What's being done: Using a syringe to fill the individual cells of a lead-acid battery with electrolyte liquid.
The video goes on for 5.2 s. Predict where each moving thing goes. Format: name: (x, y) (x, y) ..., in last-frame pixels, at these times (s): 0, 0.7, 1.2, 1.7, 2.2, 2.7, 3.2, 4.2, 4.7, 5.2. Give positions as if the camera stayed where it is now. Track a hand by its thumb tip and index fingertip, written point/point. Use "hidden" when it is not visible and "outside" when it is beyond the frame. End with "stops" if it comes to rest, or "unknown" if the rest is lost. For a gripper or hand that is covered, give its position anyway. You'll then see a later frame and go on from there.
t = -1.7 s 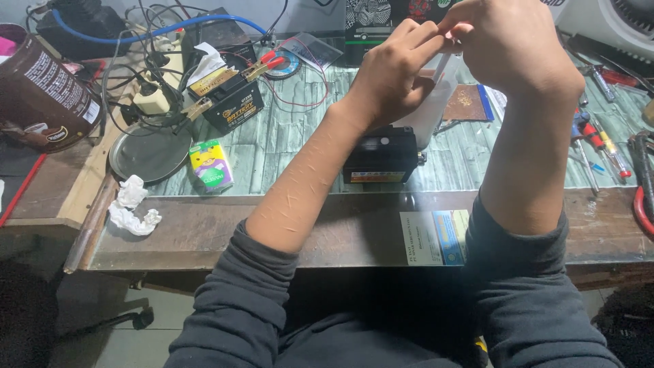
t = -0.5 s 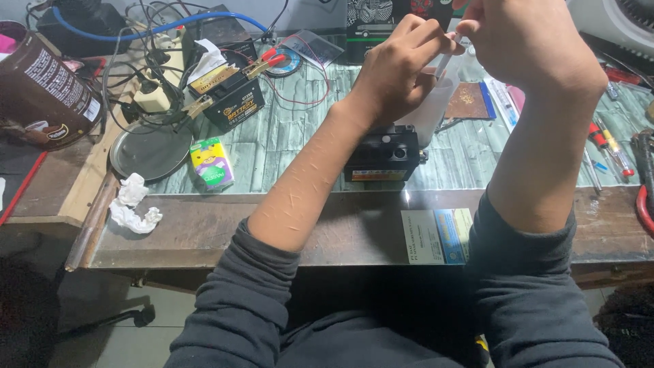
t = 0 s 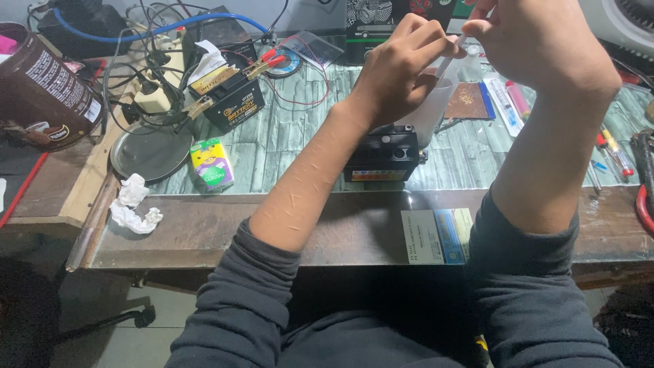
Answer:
clear plastic syringe: (449, 57) (450, 56) (450, 57) (450, 55) (452, 53) (453, 52) (452, 54) (442, 54) (437, 40) (434, 26)
left hand: (428, 70)/(453, 54) (434, 75)/(453, 55) (434, 72)/(452, 56) (437, 70)/(448, 58) (439, 73)/(448, 60) (434, 71)/(449, 62) (433, 74)/(449, 65) (443, 52)/(436, 52) (446, 40)/(439, 4) (442, 32)/outside
right hand: (467, 22)/(482, 28) (466, 21)/(480, 28) (465, 21)/(482, 33) (463, 22)/(483, 32) (463, 21)/(486, 31) (462, 24)/(487, 23) (469, 21)/(491, 26) (473, 18)/(473, 28) outside/(500, 4) outside/(498, 18)

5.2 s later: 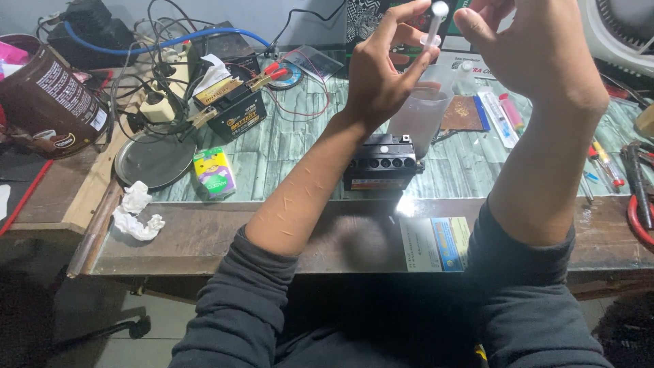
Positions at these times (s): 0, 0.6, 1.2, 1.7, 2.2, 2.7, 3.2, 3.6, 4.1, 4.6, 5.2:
clear plastic syringe: (429, 43) (444, 41) (462, 89) (458, 113) (449, 118) (441, 119) (430, 125) (434, 119) stops
left hand: (436, 49)/(426, 6) (454, 44)/(432, 3) (319, 109)/(316, 100) (339, 132)/(340, 122) (339, 140)/(345, 132) (339, 143)/(346, 134) stops
right hand: (464, 14)/(489, 36) (434, 48)/(448, 65) (470, 85)/(462, 79) (504, 77)/(468, 128) (486, 81)/(458, 130) (481, 82)/(445, 132) (422, 118)/(431, 133) (451, 88)/(441, 138) (451, 87)/(445, 135) stops

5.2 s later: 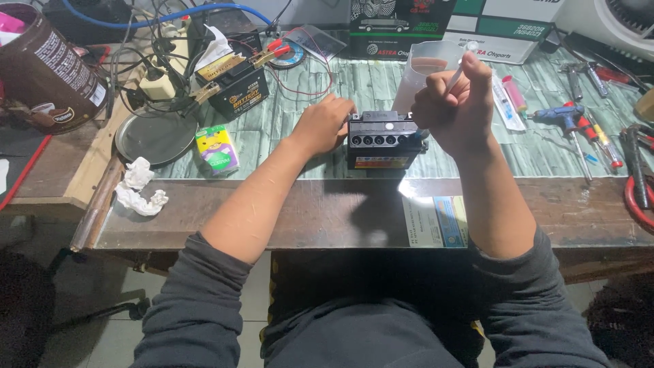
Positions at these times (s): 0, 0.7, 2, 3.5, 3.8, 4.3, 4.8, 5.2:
right hand: (465, 57)/(455, 106) (466, 60)/(457, 107) (460, 63)/(457, 104) (454, 68)/(454, 105) (453, 68)/(455, 105) (453, 68)/(455, 104) (453, 68)/(456, 104) (451, 68)/(440, 96)

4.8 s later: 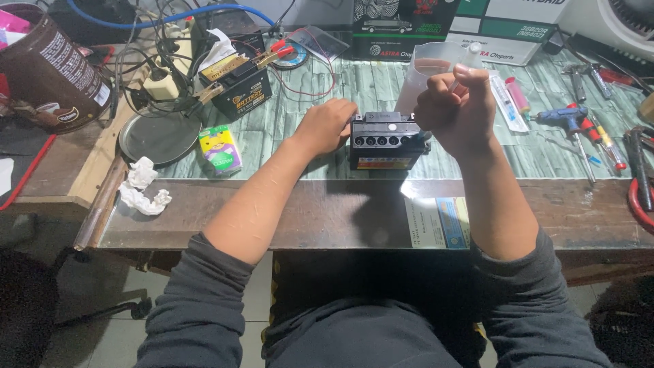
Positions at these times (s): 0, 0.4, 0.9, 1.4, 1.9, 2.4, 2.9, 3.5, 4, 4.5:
right hand: (457, 69)/(460, 105) (455, 69)/(443, 97) (455, 72)/(436, 88) (454, 77)/(440, 94) (453, 81)/(439, 96) (451, 80)/(440, 93) (450, 81)/(441, 96) stops

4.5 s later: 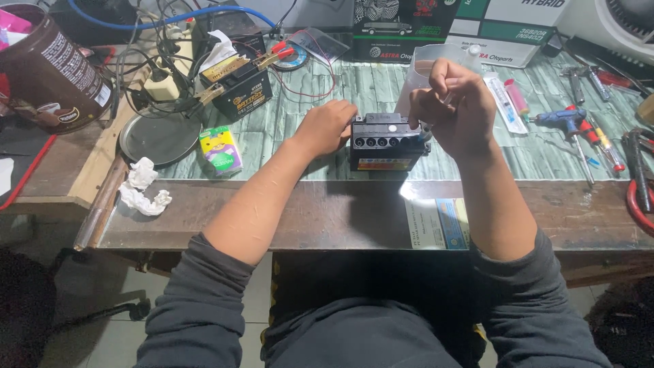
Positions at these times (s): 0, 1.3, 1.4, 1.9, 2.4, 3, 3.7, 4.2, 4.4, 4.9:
clear plastic syringe: (447, 102) (447, 103) (447, 102) (447, 102) (448, 102) (448, 102) (454, 98) (567, 50) (562, 29) (459, 16)
left hand: (345, 126)/(349, 119) (344, 126)/(350, 118) (346, 127)/(351, 118) (346, 126)/(351, 118) (346, 127)/(351, 118) (344, 125)/(350, 119) (349, 126)/(350, 120) (347, 126)/(350, 118) (343, 124)/(349, 118) (347, 94)/(352, 68)
right hand: (447, 86)/(440, 100) (447, 88)/(440, 100) (447, 90)/(438, 100) (445, 93)/(439, 100) (446, 94)/(438, 99) (448, 94)/(442, 97) (454, 83)/(445, 84) (633, 29)/(623, 19) (606, 45)/(615, 5) outside

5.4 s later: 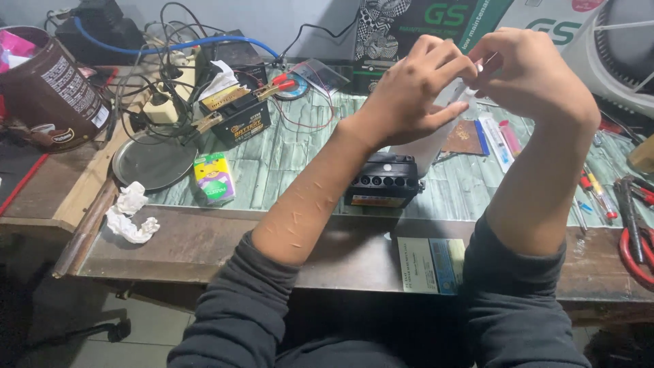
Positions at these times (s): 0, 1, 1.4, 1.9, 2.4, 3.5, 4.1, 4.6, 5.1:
clear plastic syringe: (465, 86) (455, 97) (460, 92) (458, 87) (394, 81) (437, 102) (443, 99) stops
left hand: (464, 106)/(470, 80) (445, 121)/(457, 98) (448, 121)/(459, 102) (449, 127)/(465, 92) (390, 120)/(394, 88) (431, 117)/(437, 99) (437, 105)/(442, 95) stops
right hand: (478, 79)/(470, 75) (475, 84)/(464, 92) (460, 85)/(479, 80) (468, 81)/(474, 79) (414, 77)/(408, 67) (451, 85)/(454, 79) (463, 74)/(460, 70) (456, 76)/(467, 67) (454, 77)/(472, 65)

